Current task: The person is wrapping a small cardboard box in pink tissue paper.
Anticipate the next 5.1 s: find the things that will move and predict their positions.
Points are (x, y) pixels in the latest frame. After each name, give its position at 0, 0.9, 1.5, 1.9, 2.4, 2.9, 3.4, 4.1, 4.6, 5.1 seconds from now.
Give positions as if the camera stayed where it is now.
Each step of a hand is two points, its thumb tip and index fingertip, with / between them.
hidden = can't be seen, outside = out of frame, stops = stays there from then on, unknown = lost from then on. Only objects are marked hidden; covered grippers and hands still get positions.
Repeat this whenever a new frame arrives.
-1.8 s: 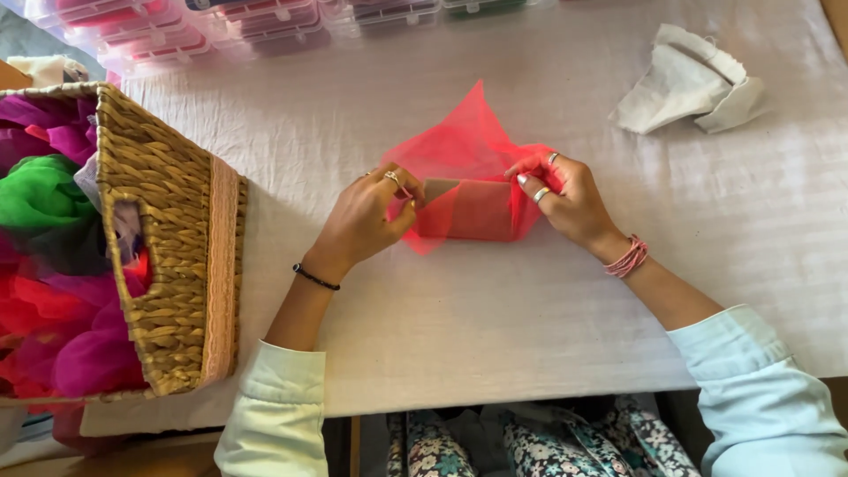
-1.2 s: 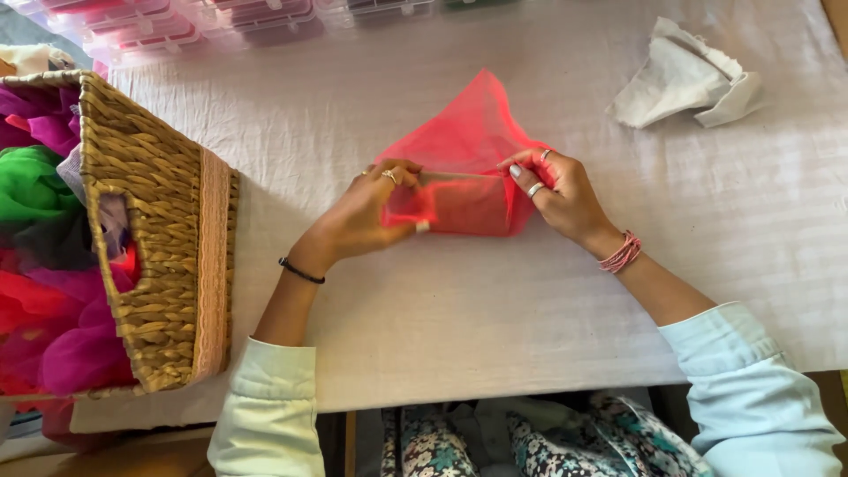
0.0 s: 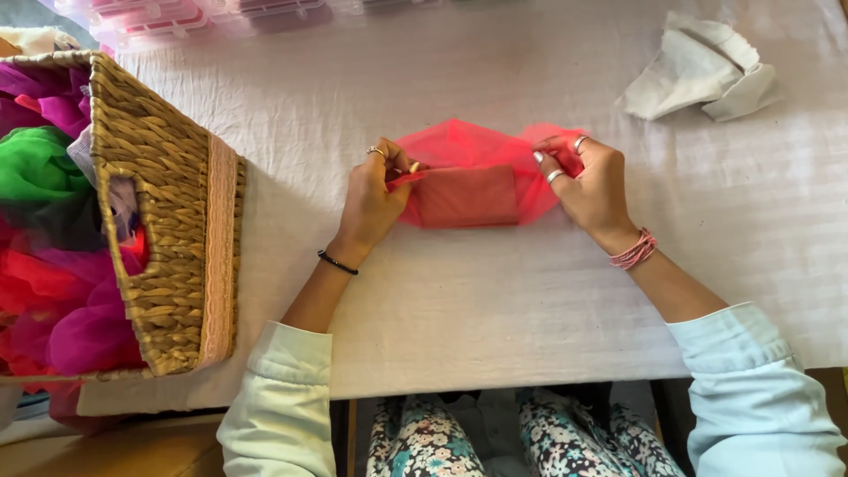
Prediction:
small cardboard box: (466, 196) (472, 194) (477, 202) (477, 199) (475, 201) (474, 202) (474, 208) (471, 209) (481, 200) (486, 202)
sheer pink tissue paper: (474, 175) (477, 170) (479, 173) (486, 167) (486, 161) (469, 153) (472, 155) (453, 163) (469, 160) (477, 155)
left hand: (413, 169)/(400, 165) (489, 214)/(477, 160) (487, 236)/(479, 167) (488, 236)/(482, 165) (484, 239)/(481, 168) (487, 239)/(481, 167) (484, 244)/(482, 174) (481, 239)/(482, 180) (483, 241)/(482, 171) (479, 240)/(482, 170)
right hand: (541, 153)/(540, 151) (566, 160)/(560, 152) (506, 196)/(502, 167) (538, 160)/(549, 120) (519, 161)/(513, 144) (467, 84)/(454, 72) (471, 70)/(473, 72) (468, 218)/(453, 183) (503, 182)/(504, 171) (492, 244)/(494, 169)

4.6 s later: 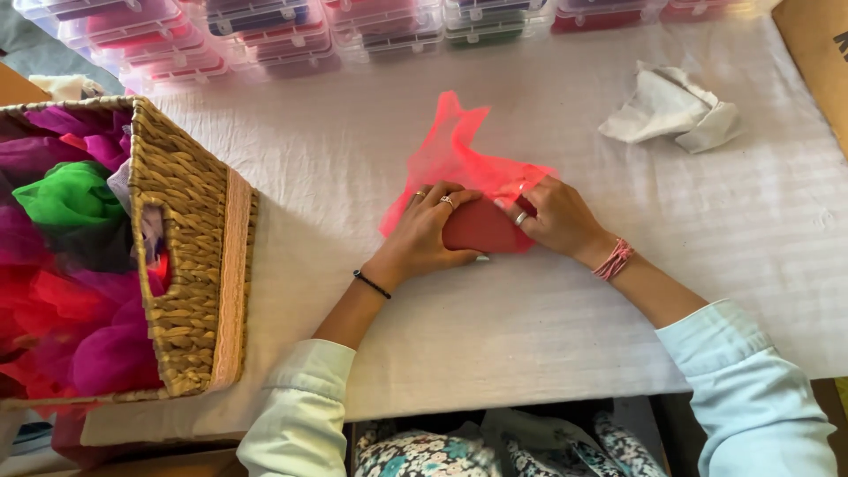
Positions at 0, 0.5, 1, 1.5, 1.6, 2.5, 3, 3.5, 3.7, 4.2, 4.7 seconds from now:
left hand: (480, 261)/(478, 195) (477, 259)/(478, 195) (475, 262)/(473, 200) (434, 239)/(427, 192) (430, 221)/(419, 198) (470, 210)/(464, 195) (460, 203)/(457, 200) (460, 201)/(455, 197) (463, 205)/(451, 197) (455, 205)/(442, 200) (450, 194)/(438, 196)
right hand: (498, 205)/(498, 196) (489, 263)/(489, 194) (498, 261)/(492, 195) (510, 258)/(505, 189) (510, 259)/(503, 191) (508, 260)/(500, 193) (502, 258)/(498, 195) (500, 203)/(502, 197) stops

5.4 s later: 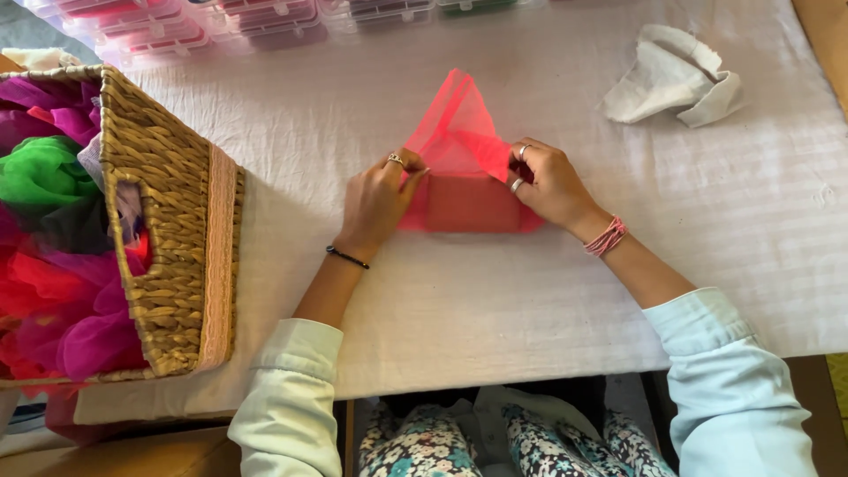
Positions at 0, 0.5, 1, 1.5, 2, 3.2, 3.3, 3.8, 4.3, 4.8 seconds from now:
left hand: (424, 170)/(415, 168) (497, 225)/(498, 190) (495, 231)/(478, 172) (496, 232)/(476, 169) (491, 230)/(468, 177) (484, 229)/(472, 179) (484, 230)/(472, 179) (485, 230)/(467, 174) (485, 228)/(463, 183) (486, 226)/(463, 185)
right hand: (500, 174)/(503, 169) (496, 171)/(501, 167) (499, 173)/(503, 168) (510, 173)/(519, 167) (528, 165)/(522, 147) (513, 158)/(494, 147) (514, 132)/(505, 139) (515, 113)/(517, 137) (483, 140)/(484, 136) (501, 136)/(485, 139)

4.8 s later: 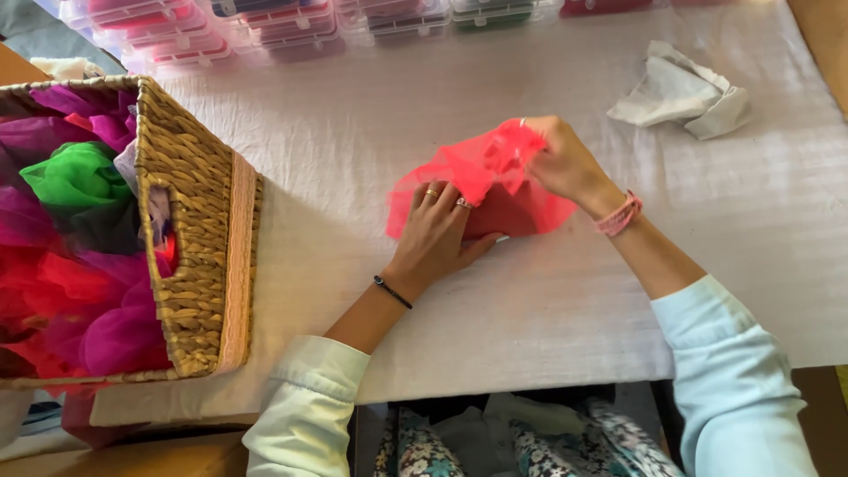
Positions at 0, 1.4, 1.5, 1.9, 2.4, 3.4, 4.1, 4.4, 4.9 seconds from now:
small cardboard box: (488, 211) (489, 207) (488, 206) (491, 204) (487, 200) (503, 215) (498, 239) stops
sheer pink tissue paper: (482, 183) (495, 224) (492, 220) (495, 224) (493, 222) (504, 231) (498, 232) (498, 233) (489, 238)
left hand: (499, 235)/(478, 195) (437, 230)/(438, 215) (447, 243)/(451, 221) (468, 235)/(485, 193) (473, 230)/(491, 201) (471, 214)/(486, 191) (469, 216)/(470, 208) (456, 219)/(472, 207) (464, 216)/(471, 209)
right hand: (516, 148)/(501, 151) (514, 230)/(496, 220) (515, 228)/(498, 217) (515, 226)/(505, 218) (513, 225)/(515, 220) (526, 229)/(535, 215) (528, 208)/(537, 203) (535, 211)/(537, 203) (519, 243)/(515, 227)

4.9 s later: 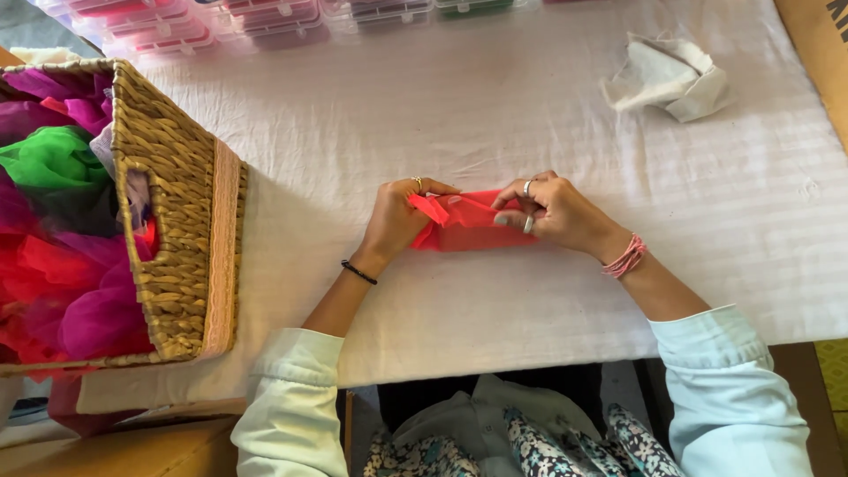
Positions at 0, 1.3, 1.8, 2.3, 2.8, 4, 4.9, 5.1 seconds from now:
small cardboard box: (480, 221) (478, 198) (479, 194) (459, 175) (453, 185) (458, 202) (452, 193) (452, 192)
sheer pink tissue paper: (473, 220) (474, 197) (473, 191) (466, 173) (476, 177) (478, 191) (467, 184) (465, 186)
left hand: (448, 199)/(454, 191) (476, 232)/(482, 181) (472, 212)/(475, 178) (440, 190)/(438, 159) (432, 190)/(426, 163) (430, 195)/(439, 187) (420, 185)/(429, 179) (420, 184)/(432, 180)
right hand: (503, 223)/(498, 208) (506, 234)/(498, 200) (508, 216)/(494, 180) (541, 173)/(532, 155) (531, 185)/(528, 147) (602, 139)/(591, 135) (562, 161)/(525, 138) (533, 188)/(521, 174)

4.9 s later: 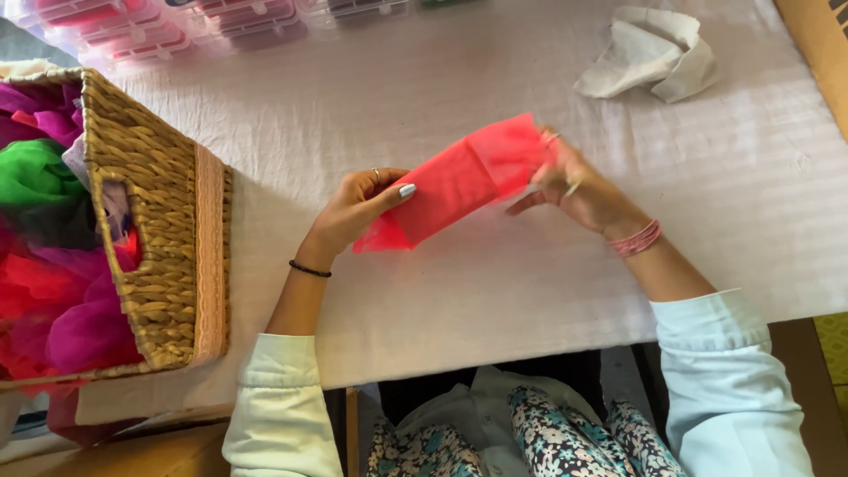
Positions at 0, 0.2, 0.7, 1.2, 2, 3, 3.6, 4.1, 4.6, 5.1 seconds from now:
small cardboard box: (443, 192) (442, 192) (439, 186) (438, 184) (429, 176) (443, 200) (440, 173) (455, 190) (461, 180) (457, 187)
sheer pink tissue paper: (457, 183) (456, 184) (455, 180) (451, 179) (435, 181) (458, 194) (431, 167) (455, 182) (458, 175) (461, 184)
left hand: (410, 186)/(419, 179) (409, 186)/(422, 180) (405, 182)/(418, 177) (403, 180)/(416, 179) (395, 168)/(411, 177) (406, 189)/(420, 196) (417, 190)/(435, 163) (441, 209)/(462, 188) (434, 200)/(450, 182) (444, 211)/(453, 199)
right hand: (553, 156)/(515, 133) (526, 183)/(513, 168) (538, 173)/(507, 142) (533, 159)/(528, 147) (540, 163)/(577, 110) (549, 140)/(544, 120) (489, 207)/(513, 145) (491, 210)/(479, 178) (539, 168)/(536, 162) (561, 143)/(567, 117)

